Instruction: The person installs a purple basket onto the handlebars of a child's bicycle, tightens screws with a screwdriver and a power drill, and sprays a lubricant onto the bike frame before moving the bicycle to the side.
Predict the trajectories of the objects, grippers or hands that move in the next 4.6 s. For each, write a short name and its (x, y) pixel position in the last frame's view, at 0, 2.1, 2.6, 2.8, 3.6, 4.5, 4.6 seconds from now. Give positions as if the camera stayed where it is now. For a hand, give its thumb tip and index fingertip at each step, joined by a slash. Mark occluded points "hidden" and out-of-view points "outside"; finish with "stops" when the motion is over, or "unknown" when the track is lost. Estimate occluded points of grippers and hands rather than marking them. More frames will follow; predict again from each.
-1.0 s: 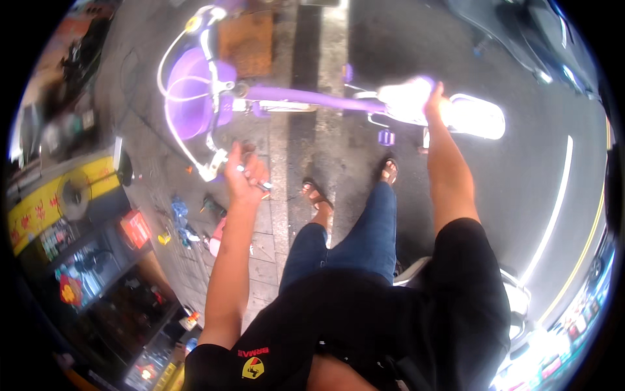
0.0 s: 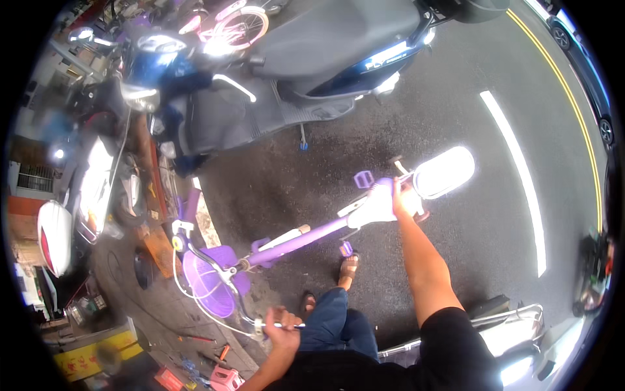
purple child's bicycle with basket: (317, 235) (510, 48) (485, 32) (469, 18) outside (299, 13) (294, 14)
small metal hand tool: (287, 326) (530, 49) (474, 14) (447, 3) hidden hidden hidden
left hand: (269, 304)/(280, 311) (518, 38)/(519, 43) (470, 5)/(470, 12) outside/(446, 1) outside (286, 24)/(294, 25) (280, 24)/(289, 26)
right hand: (397, 176)/(404, 185) (525, 60)/(526, 70) (512, 53)/(514, 64) (490, 31)/(492, 41) (416, 7)/(414, 15) outside/(335, 8) outside/(330, 9)

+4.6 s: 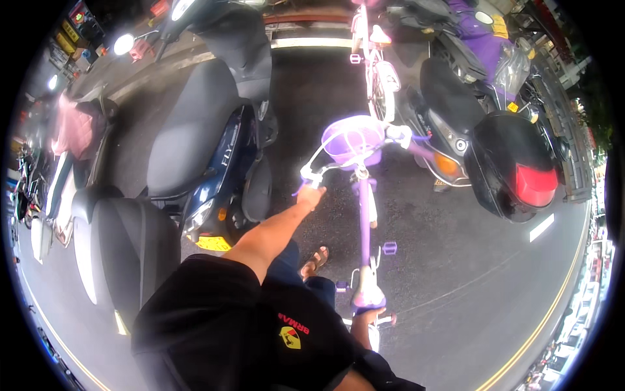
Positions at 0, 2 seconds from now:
purple child's bicycle with basket: (365, 230) (347, 80)
left hand: (326, 188)/(318, 198) (310, 46)/(308, 46)
right hand: (387, 303)/(374, 297) (377, 106)/(376, 112)

